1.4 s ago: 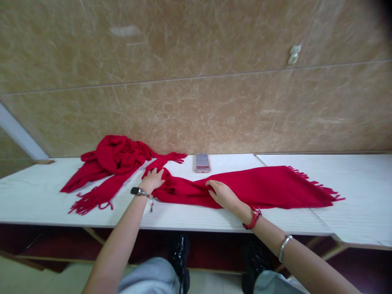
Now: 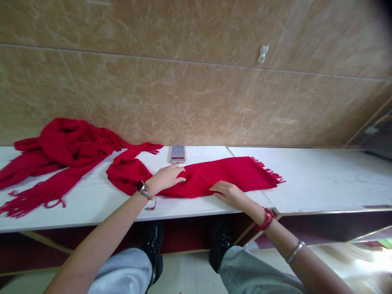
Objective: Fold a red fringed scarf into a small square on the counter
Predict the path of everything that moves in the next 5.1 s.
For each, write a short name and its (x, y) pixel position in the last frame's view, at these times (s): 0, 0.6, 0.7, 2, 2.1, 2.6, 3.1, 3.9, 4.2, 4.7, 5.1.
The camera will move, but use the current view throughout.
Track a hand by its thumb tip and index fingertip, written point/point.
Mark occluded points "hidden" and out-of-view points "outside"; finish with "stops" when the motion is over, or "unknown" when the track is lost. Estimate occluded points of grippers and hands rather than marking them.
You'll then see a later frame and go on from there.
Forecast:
red fringed scarf: (191, 181) (202, 179) (196, 169) (197, 168) (197, 169) (192, 174) (192, 174) (190, 177) (188, 176) stops
left hand: (186, 180)/(186, 174) (198, 182)/(197, 175) (208, 198)/(208, 187) (199, 182)/(201, 185) (200, 185)/(201, 187) (202, 193)/(205, 194) (201, 193)/(204, 196) (215, 208)/(215, 197) (215, 204)/(214, 196) stops
right hand: (215, 193)/(208, 192) (222, 188)/(211, 182) (223, 187)/(213, 180) (225, 184)/(219, 183) (226, 184)/(219, 184) (227, 190)/(218, 190) (227, 188)/(222, 191) (225, 187)/(213, 189) (224, 182)/(213, 184) (222, 174)/(211, 176) (215, 173)/(206, 175)

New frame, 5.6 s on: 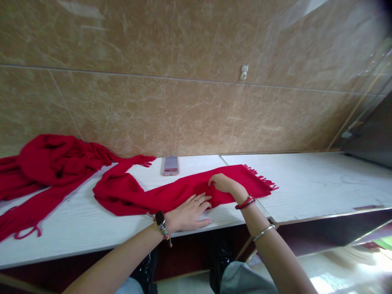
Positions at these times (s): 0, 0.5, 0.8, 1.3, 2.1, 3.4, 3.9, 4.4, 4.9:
red fringed scarf: (183, 187) (182, 187) (183, 188) (183, 187) (181, 188) (187, 180) (194, 178) (191, 181) (190, 182)
right hand: (216, 183)/(208, 186) (219, 181)/(211, 183) (217, 180)/(209, 178) (214, 180)/(206, 180) (212, 182)/(203, 182) (214, 191)/(208, 185) (225, 202)/(217, 198) (231, 200)/(218, 195) (230, 194)/(229, 197)

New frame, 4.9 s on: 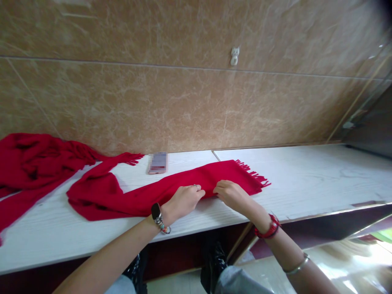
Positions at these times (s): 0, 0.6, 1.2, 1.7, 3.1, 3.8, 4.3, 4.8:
left hand: (197, 197)/(201, 198) (200, 198)/(204, 200) (203, 201)/(207, 201) (203, 208)/(207, 204) (194, 203)/(205, 206) (210, 205)/(213, 195) (190, 197)/(185, 185) (198, 192)/(194, 181)
right hand: (217, 193)/(216, 197) (218, 194)/(218, 197) (219, 195)/(212, 198) (223, 200)/(215, 204) (222, 197)/(219, 203) (227, 198)/(216, 203) (223, 196)/(216, 202) (216, 193)/(209, 187)

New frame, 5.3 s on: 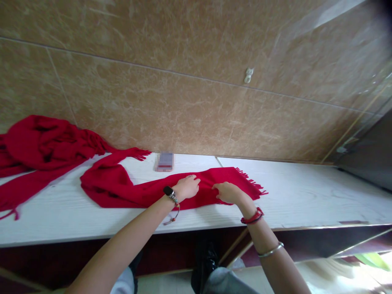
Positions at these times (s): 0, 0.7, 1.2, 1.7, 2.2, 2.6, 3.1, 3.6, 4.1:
red fringed scarf: (173, 180) (173, 196) (175, 192) (183, 193) (177, 198) (182, 200) (166, 184) (171, 187) (169, 183)
left hand: (195, 186)/(196, 185) (175, 182)/(179, 181) (168, 185)/(172, 183) (182, 194)/(186, 188) (185, 184)/(186, 181) (197, 188)/(195, 179) (201, 192)/(199, 179) (208, 187)/(205, 176) (202, 188)/(197, 179)
right hand: (217, 195)/(212, 190) (217, 196)/(212, 190) (216, 195)/(212, 190) (216, 194)/(213, 190) (215, 193)/(213, 189) (215, 193)/(213, 189) (213, 178)/(208, 173) (213, 181)/(209, 174) (214, 181)/(210, 174)

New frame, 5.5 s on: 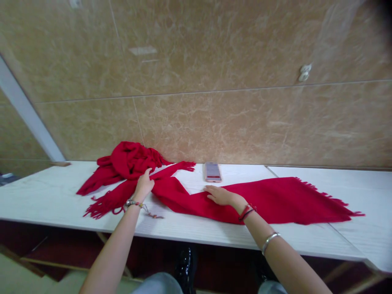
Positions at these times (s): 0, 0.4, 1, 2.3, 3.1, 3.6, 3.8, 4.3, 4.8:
red fringed scarf: (207, 207) (206, 206) (201, 205) (218, 190) (218, 190) (219, 193) (218, 193) (215, 193) (208, 198)
left hand: (150, 182)/(152, 170) (169, 176)/(171, 167) unknown
right hand: (207, 196)/(202, 190) (207, 194)/(204, 190) (208, 194)/(205, 190) (275, 219)/(254, 205) (264, 210)/(255, 211) (269, 214)/(261, 213) (268, 211)/(259, 202) (265, 207)/(263, 197) (258, 206)/(253, 196)

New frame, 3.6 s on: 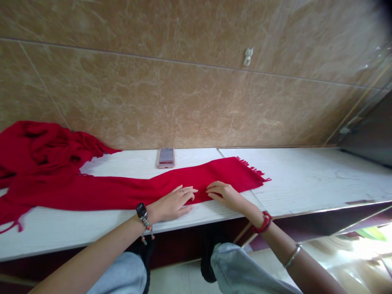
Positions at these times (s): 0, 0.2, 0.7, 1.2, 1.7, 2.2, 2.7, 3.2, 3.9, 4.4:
red fringed scarf: (164, 182) (165, 182) (163, 182) (156, 188) (150, 189) (148, 186) (148, 188) (148, 188) (152, 199) (153, 195)
left hand: (193, 206)/(194, 204) (193, 204)/(194, 204) (190, 201)/(199, 191) (189, 202)/(185, 184) (178, 190)/(180, 182) (178, 192)/(177, 181) (177, 191)/(174, 180) (177, 193)/(174, 181) (151, 187)/(156, 191) (142, 177)/(147, 181)
right hand: (209, 194)/(204, 194) (210, 191)/(204, 184) (209, 188)/(209, 179) (203, 187)/(201, 179) (186, 183)/(184, 175) (183, 180)/(181, 171) (203, 174)/(202, 168) (187, 188)/(185, 178) stops

